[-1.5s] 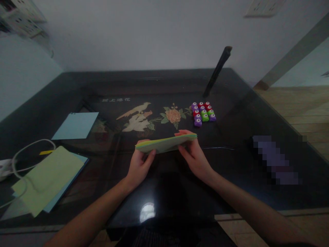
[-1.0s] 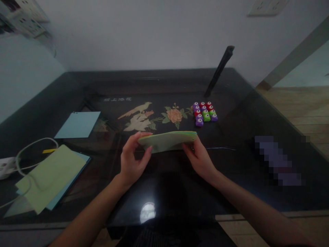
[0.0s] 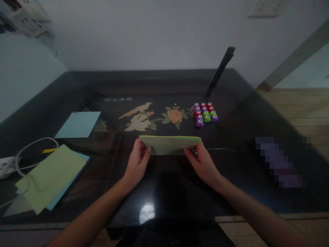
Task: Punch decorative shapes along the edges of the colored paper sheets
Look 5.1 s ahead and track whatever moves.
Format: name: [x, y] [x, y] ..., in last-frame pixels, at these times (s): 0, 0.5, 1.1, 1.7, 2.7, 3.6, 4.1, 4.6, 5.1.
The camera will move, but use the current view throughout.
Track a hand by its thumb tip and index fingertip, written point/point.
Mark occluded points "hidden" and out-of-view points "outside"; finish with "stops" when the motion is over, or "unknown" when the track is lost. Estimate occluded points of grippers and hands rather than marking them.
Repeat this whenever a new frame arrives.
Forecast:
light green paper sheet: [169, 145] [169, 146] [169, 153] stops
stack of light green paper: [169, 144] [169, 146] [169, 153] stops
bunch of colorful craft punches: [205, 114] [205, 114] [205, 114] [207, 111] [168, 112] stops
left hand: [151, 147]/[151, 139] [154, 148]/[156, 144] [153, 154]/[153, 137] [210, 128]/[212, 110] [164, 115]/[164, 104] [166, 104]/[167, 100] [166, 106]/[169, 103] [165, 152]/[173, 146] [159, 172]/[164, 170]
right hand: [185, 149]/[184, 141] [188, 153]/[187, 136] [187, 155]/[181, 144] [211, 101]/[209, 99] [175, 102]/[172, 99] [172, 103]/[169, 102] [167, 105]/[165, 104] [194, 136]/[191, 136] [185, 171]/[181, 167]

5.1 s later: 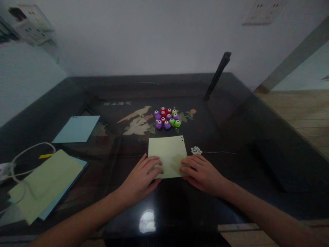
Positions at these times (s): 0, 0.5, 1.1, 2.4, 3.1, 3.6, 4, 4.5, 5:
left hand: [158, 177]/[163, 175] [160, 174]/[164, 172] [162, 177]/[167, 176] [177, 215]/[164, 215] [180, 215]/[165, 214] stops
right hand: [185, 176]/[180, 171] [185, 176]/[182, 173] [187, 187]/[195, 190] [176, 213]/[188, 212] [175, 211]/[187, 210] stops

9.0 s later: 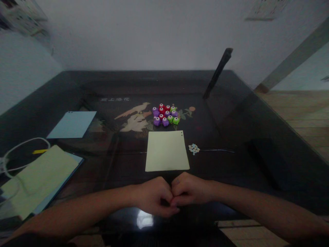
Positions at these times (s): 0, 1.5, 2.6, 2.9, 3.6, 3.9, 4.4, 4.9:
left hand: [177, 213]/[161, 212] [167, 161]/[165, 169] [156, 141]/[158, 131] [156, 140]/[156, 134] unknown
right hand: [172, 211]/[180, 208] [179, 158]/[187, 167] [179, 137]/[180, 131] [181, 134]/[182, 132] [185, 127]/[186, 128] [184, 122]/[183, 121] [180, 124]/[176, 120] [179, 126]/[177, 121]

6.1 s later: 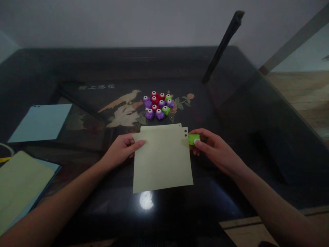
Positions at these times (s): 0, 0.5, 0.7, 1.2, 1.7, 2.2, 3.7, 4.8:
light green paper sheet: [162, 158] [162, 158] [162, 158] [162, 159] [163, 158] [163, 158] [176, 158] [173, 162]
lime green craft punch: [194, 139] [194, 141] [192, 142] [189, 142] [188, 142] [188, 143] [203, 140] [200, 143]
left hand: [145, 142]/[141, 147] [146, 143]/[145, 146] [146, 143]/[144, 146] [147, 144]/[148, 145] [147, 144]/[147, 146] [147, 144]/[146, 147] [160, 143]/[154, 148] [159, 144]/[150, 152]
right hand: [193, 141]/[189, 136] [191, 146]/[188, 139] [189, 147]/[187, 140] [185, 148]/[185, 141] [184, 148]/[185, 140] [183, 149]/[184, 141] [197, 142]/[199, 140] [195, 149]/[196, 142]

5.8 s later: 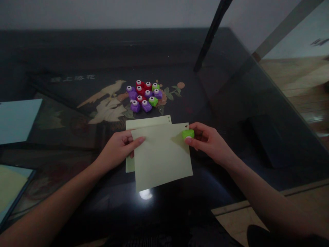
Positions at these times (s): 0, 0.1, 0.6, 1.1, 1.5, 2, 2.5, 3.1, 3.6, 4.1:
lime green craft punch: [188, 134] [189, 134] [188, 135] [188, 135] [188, 135] [188, 134] [190, 135] [189, 134] [194, 130] [199, 125]
right hand: [183, 141]/[185, 135] [183, 141]/[186, 135] [183, 142]/[185, 134] [183, 141]/[185, 134] [183, 140]/[186, 134] [183, 138]/[186, 135] [184, 139]/[188, 134] [183, 138]/[186, 134] [192, 129]/[189, 127] [199, 123]/[193, 119]

